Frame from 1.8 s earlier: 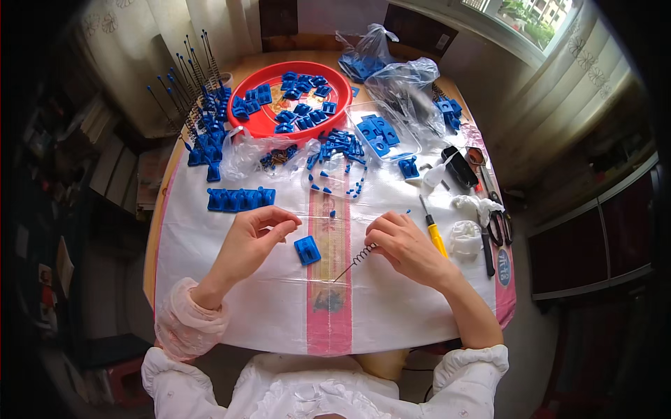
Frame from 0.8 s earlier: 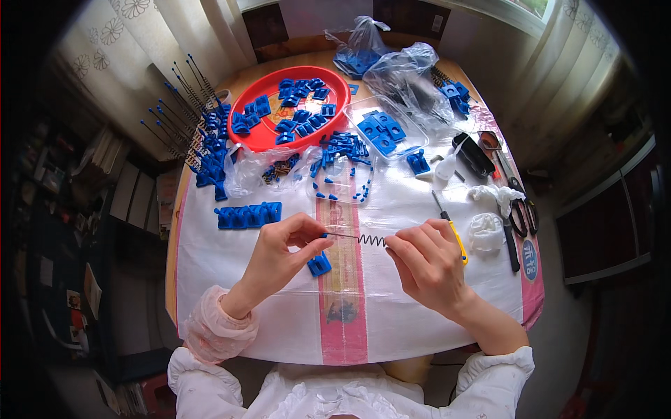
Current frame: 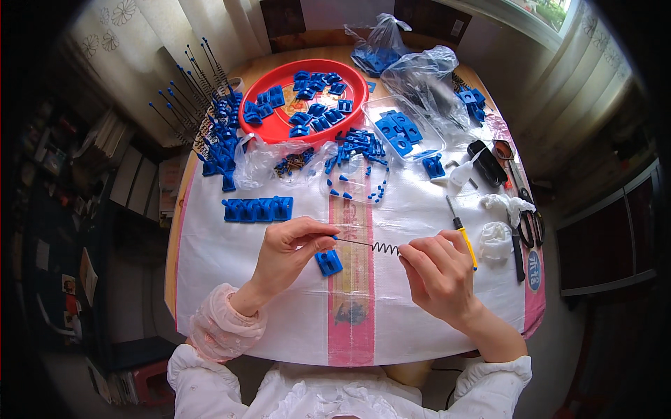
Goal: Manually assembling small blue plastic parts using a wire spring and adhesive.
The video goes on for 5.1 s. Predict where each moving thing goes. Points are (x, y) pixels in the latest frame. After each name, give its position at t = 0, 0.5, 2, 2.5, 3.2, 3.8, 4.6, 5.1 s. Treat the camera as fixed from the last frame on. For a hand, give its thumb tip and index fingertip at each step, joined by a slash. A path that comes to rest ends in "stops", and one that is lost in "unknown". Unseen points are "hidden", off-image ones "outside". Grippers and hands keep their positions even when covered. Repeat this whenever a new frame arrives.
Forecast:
small blue plastic cone: (334, 238) (336, 238) (366, 239) (369, 239) stops
blue square plastic base: (328, 262) (328, 262) (328, 262) (331, 260) (327, 243) (335, 239) (325, 248) (334, 254)
white glue bottle with long nozzle: (461, 174) (461, 174) (461, 174) (461, 174) (461, 174) (461, 174) (465, 182) (444, 215)
left hand: (331, 242)/(336, 231) (332, 242)/(337, 230) (321, 237)/(317, 224) (324, 262)/(328, 252) (326, 238)/(329, 234) (340, 246)/(336, 230) (329, 256)/(330, 240) (333, 260)/(333, 250)
right hand: (409, 257)/(405, 250) (409, 258)/(404, 251) (407, 251)/(405, 246) (401, 257)/(404, 254) (403, 251)/(407, 243) (464, 183)/(479, 166) (455, 183)/(461, 180) (443, 216)/(433, 214)

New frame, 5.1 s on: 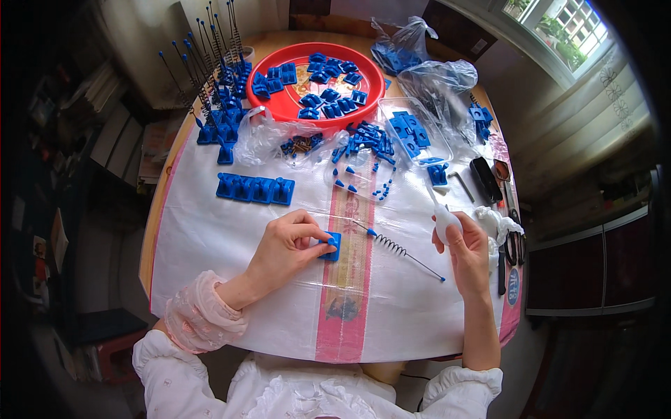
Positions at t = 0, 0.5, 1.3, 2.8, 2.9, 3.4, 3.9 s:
white glue bottle with long nozzle: (447, 223) (450, 221) (448, 240) (448, 253) stops
right hand: (447, 224)/(435, 220) (456, 214)/(448, 220) (449, 234)/(445, 236) (442, 253)/(447, 244) stops

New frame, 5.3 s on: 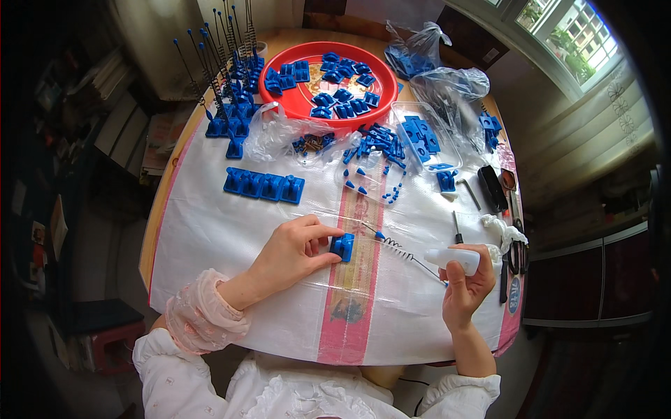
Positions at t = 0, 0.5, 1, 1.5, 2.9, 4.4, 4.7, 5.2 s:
black wire spring with blue tip: (404, 252) (404, 252) (404, 252) (404, 252) (404, 252) (395, 271) (391, 263) (407, 251)
small blue plastic cone: (380, 236) (380, 236) (380, 236) (380, 236) (380, 236) (368, 263) (358, 258) (363, 259)
white glue bottle with long nozzle: (455, 260) (458, 260) (503, 224) (509, 213) (469, 207) stops
right hand: (447, 261)/(453, 251) (454, 260)/(457, 251) (514, 224)/(504, 216) (508, 215)/(514, 209) (458, 206)/(473, 196) (393, 275)/(395, 264) (390, 278)/(394, 271) (370, 265)/(363, 251)

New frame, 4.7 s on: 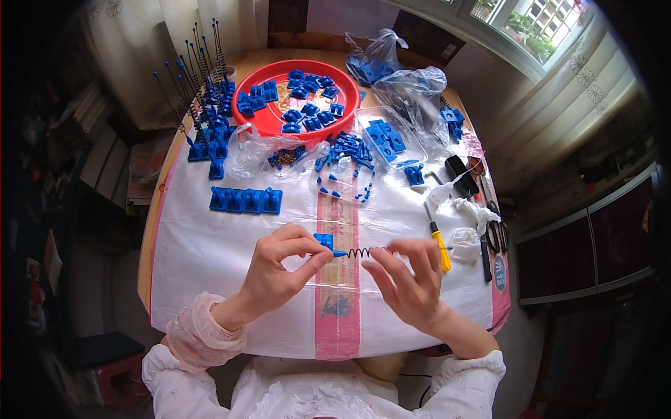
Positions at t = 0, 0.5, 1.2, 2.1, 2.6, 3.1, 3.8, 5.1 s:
black wire spring with blue tip: (368, 252) (382, 240) (358, 208) (350, 215) (349, 217) (348, 218) (347, 219) (341, 218)
left hand: (326, 259)/(329, 255) (331, 261)/(336, 261) (320, 262)/(322, 231) stops
right hand: (370, 267)/(372, 259) (350, 259)/(342, 247) (342, 227)/(347, 224) (337, 233)/(348, 232) stops

